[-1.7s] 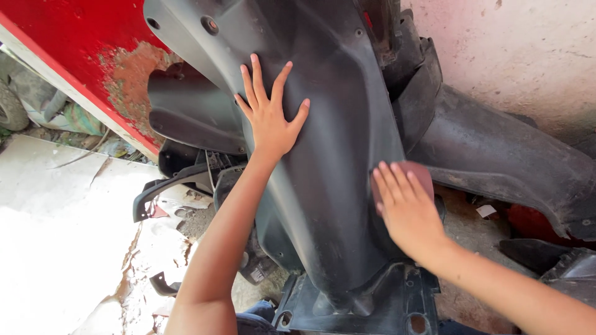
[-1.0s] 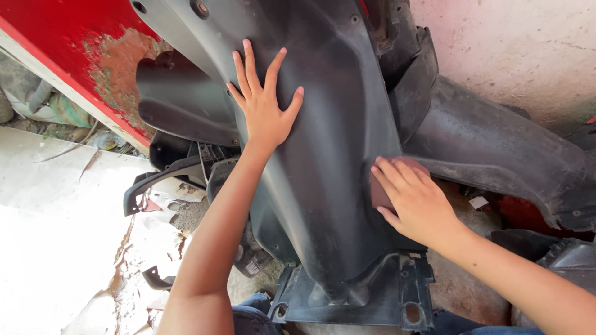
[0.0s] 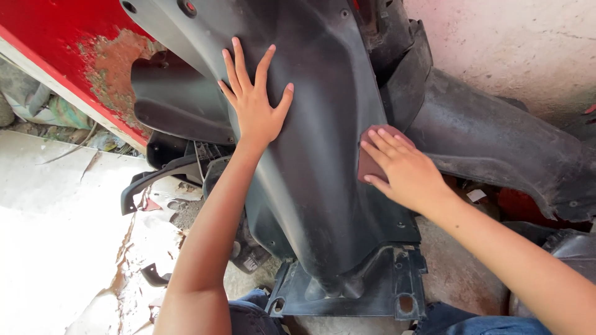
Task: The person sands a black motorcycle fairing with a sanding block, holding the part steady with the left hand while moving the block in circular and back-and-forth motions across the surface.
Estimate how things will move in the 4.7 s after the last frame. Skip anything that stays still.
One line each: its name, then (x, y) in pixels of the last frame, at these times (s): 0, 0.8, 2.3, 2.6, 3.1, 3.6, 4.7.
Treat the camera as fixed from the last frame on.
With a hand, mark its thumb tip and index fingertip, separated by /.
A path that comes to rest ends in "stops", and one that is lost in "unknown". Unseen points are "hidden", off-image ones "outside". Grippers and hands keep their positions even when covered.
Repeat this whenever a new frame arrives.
reddish-brown sanding block: (385, 154) (387, 182) (385, 194) (380, 154) (386, 179) (385, 177) (382, 173)
right hand: (366, 178)/(366, 140) (376, 213)/(360, 175) (368, 220)/(362, 177) (362, 166)/(365, 125) (369, 199)/(367, 157) (369, 199)/(367, 157) (374, 182)/(376, 145)

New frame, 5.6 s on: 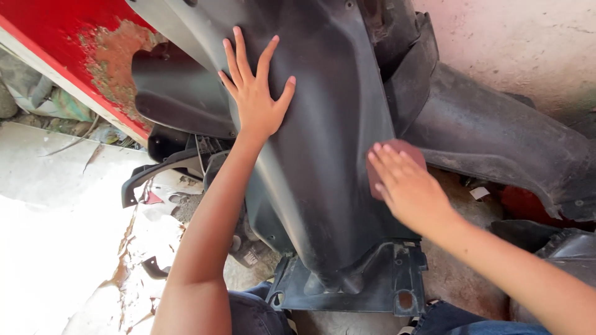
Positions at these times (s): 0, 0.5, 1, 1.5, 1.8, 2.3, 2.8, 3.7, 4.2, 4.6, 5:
reddish-brown sanding block: (396, 168) (395, 198) (400, 180) (399, 189) (396, 177) (391, 178) (378, 135) (378, 144) (389, 200) (395, 199) (396, 186)
right hand: (377, 184)/(374, 152) (385, 219)/(367, 188) (386, 197)/(378, 164) (385, 208)/(373, 177) (380, 192)/(378, 158) (384, 196)/(392, 157) (371, 145)/(378, 108) (378, 151)/(377, 120) (393, 209)/(371, 174) (404, 222)/(385, 201) (397, 216)/(379, 188)

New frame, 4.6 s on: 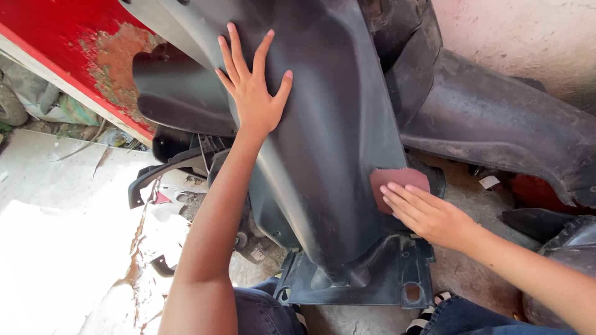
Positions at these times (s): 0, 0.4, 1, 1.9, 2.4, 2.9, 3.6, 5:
reddish-brown sanding block: (399, 191) (400, 178) (402, 207) (404, 212) (402, 213) (399, 200) (393, 207) (403, 215)
right hand: (409, 213)/(389, 193) (401, 207)/(382, 181) (424, 225)/(386, 224) (421, 226)/(388, 228) (424, 228)/(396, 217) (425, 218)/(383, 209) (409, 236)/(388, 211) (423, 236)/(398, 219)

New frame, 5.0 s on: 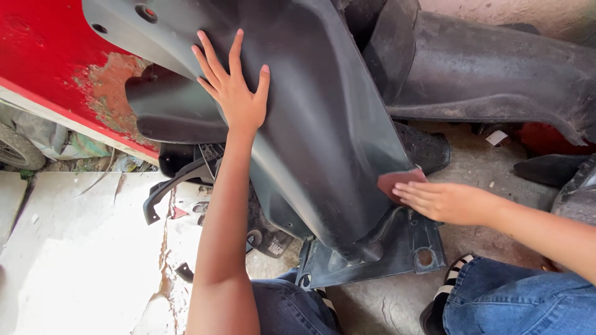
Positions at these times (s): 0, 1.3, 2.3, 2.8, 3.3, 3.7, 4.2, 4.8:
reddish-brown sanding block: (403, 187) (420, 185) (379, 113) (414, 192) (402, 174) (415, 186) (371, 159) (349, 205)
right hand: (427, 204)/(399, 192) (445, 198)/(417, 191) (386, 134)/(380, 95) (438, 212)/(415, 185) (428, 198)/(398, 180) (439, 201)/(411, 189) (362, 196)/(346, 160) (326, 222)/(349, 192)

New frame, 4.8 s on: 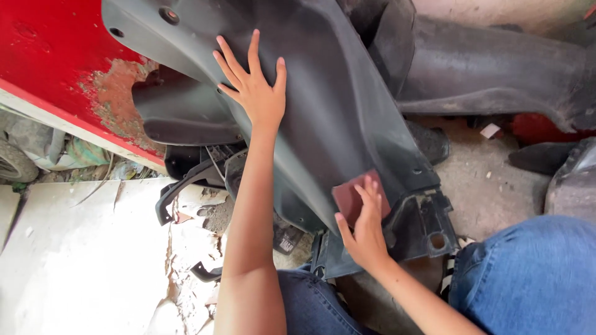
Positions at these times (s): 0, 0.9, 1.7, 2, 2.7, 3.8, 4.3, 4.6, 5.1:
reddish-brown sanding block: (361, 197) (379, 194) (361, 194) (358, 189) (356, 184) (370, 189) (366, 189) (362, 181) (347, 173)
left hand: (283, 64)/(257, 35) (289, 66)/(262, 32) (291, 70)/(267, 38) (298, 73)/(275, 39) (303, 77)/(281, 42) (304, 80)/(288, 48) stops
right hand: (339, 215)/(361, 185) (374, 193)/(390, 178) (349, 197)/(368, 174) (353, 192)/(366, 170) (349, 186)/(363, 165) (371, 186)/(382, 171) (368, 186)/(378, 174) (362, 179)/(380, 166) (340, 181)/(356, 156)

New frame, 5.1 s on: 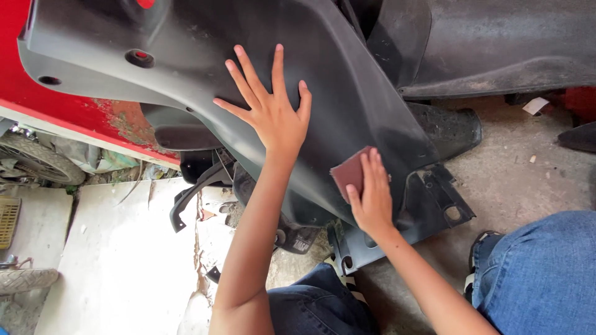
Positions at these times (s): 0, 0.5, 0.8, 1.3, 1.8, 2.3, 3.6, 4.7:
reddish-brown sanding block: (357, 174) (388, 191) (362, 184) (390, 184) (373, 187) (392, 184) (386, 187) (370, 179)
right hand: (349, 184)/(367, 154) (391, 191)/(402, 176) (361, 189)/(374, 165) (394, 185)/(402, 175) (370, 192)/(386, 170) (394, 187)/(403, 177) (390, 188)/(401, 177) (349, 197)/(373, 166)

